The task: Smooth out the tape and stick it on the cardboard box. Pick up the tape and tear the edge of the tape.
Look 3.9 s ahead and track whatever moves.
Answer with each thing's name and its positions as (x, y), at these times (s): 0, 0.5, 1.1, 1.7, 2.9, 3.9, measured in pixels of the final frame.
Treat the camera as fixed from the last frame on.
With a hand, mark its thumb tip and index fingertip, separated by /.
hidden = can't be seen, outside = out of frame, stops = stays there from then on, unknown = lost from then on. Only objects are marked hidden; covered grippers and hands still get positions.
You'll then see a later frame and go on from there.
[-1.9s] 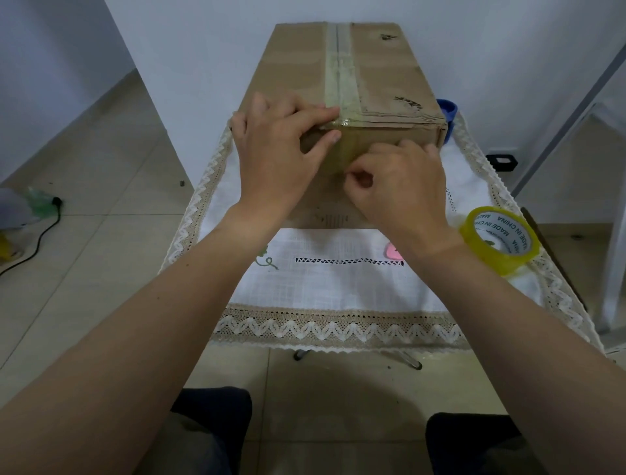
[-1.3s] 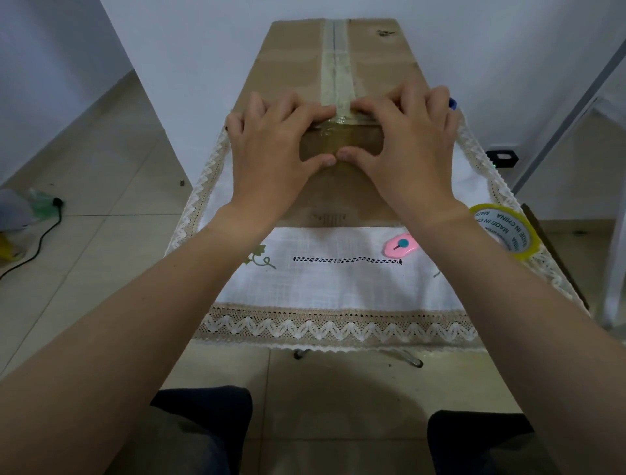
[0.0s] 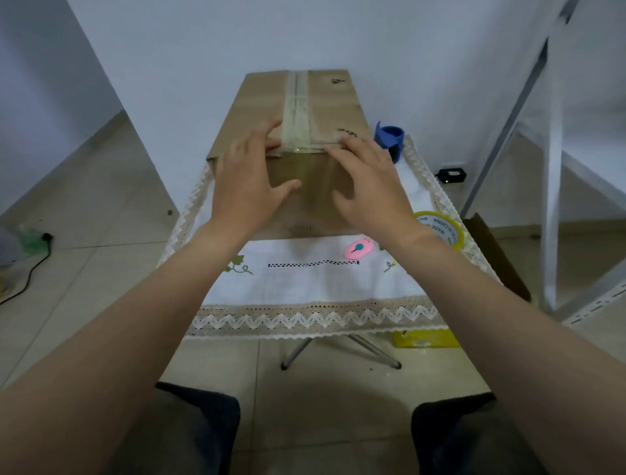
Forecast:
yellow tape roll: (438, 231) (429, 237) (402, 218) (333, 236) (334, 245) (340, 257)
left hand: (301, 186)/(278, 127) (368, 215)/(367, 238) (387, 234)/(382, 237) (338, 251)/(336, 250) (336, 268)/(336, 262) (342, 245)/(324, 261)
right hand: (339, 194)/(332, 150) (441, 229)/(428, 210) (414, 221)/(412, 197) (334, 223)/(333, 202) (351, 220)/(350, 208) (354, 221)/(352, 228)

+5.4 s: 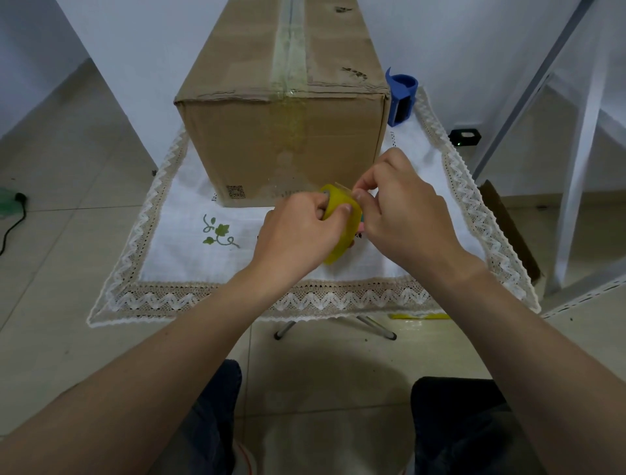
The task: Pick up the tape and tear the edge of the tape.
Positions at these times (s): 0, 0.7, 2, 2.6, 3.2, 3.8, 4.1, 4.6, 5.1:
yellow tape roll: (339, 222) (340, 225) (336, 222) (341, 225) (338, 226) (356, 228) (349, 231) (341, 234) (338, 236)
left hand: (348, 200)/(332, 226) (352, 209)/(339, 227) (340, 198)/(348, 224) (341, 197)/(353, 226) (336, 200)/(351, 227) (344, 185)/(350, 194) (339, 182)/(345, 201) (333, 181)/(334, 202) (342, 183)/(339, 198)
right hand: (356, 187)/(360, 195) (351, 193)/(348, 198) (344, 185)/(345, 190) (347, 182)/(348, 189) (348, 180)/(348, 186) (360, 177)/(360, 181) (358, 182)/(354, 181) (352, 188)/(362, 108) (352, 187)/(346, 124)

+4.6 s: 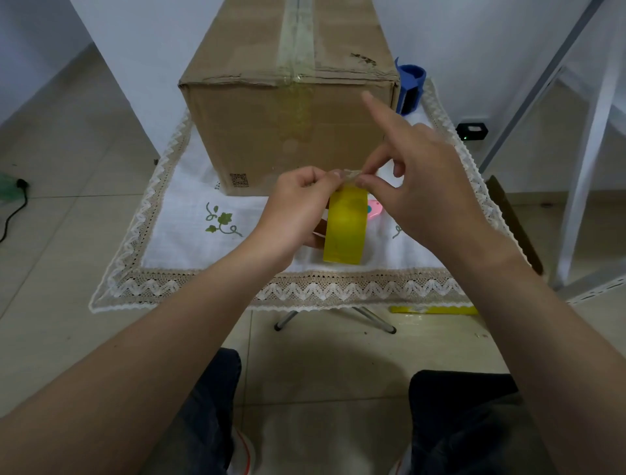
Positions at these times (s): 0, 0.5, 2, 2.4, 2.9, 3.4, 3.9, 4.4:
yellow tape roll: (345, 224) (342, 226) (339, 214) (340, 213) (339, 209) (339, 213) (354, 207) (351, 210)
left hand: (339, 170)/(340, 191) (348, 172)/(344, 187) (338, 167)/(343, 173) (340, 168)/(345, 173) (335, 164)/(344, 164) (338, 165)/(335, 158) (348, 174)/(353, 162) (346, 184)/(341, 161)
right hand: (359, 178)/(371, 95) (359, 176)/(355, 111) (365, 163)/(362, 169) (363, 166)/(356, 165) (364, 161)/(355, 162) (347, 168)/(348, 163) (362, 162)/(354, 158) (356, 173)/(353, 178)

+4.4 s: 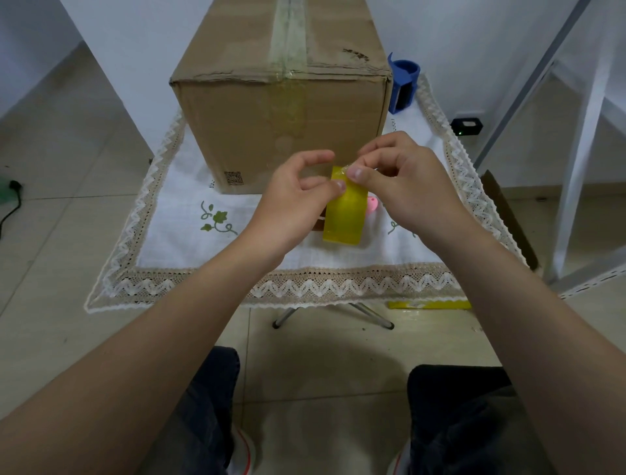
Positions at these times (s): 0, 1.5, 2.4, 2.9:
yellow tape roll: (345, 206) (456, 184) (454, 187) (483, 194)
left hand: (341, 181)/(335, 157) (347, 168)/(352, 196) (364, 201)/(354, 200) (377, 203)/(370, 213)
right hand: (350, 169)/(347, 174) (443, 193)/(463, 203) (449, 203)/(468, 209) (395, 186)/(399, 206)

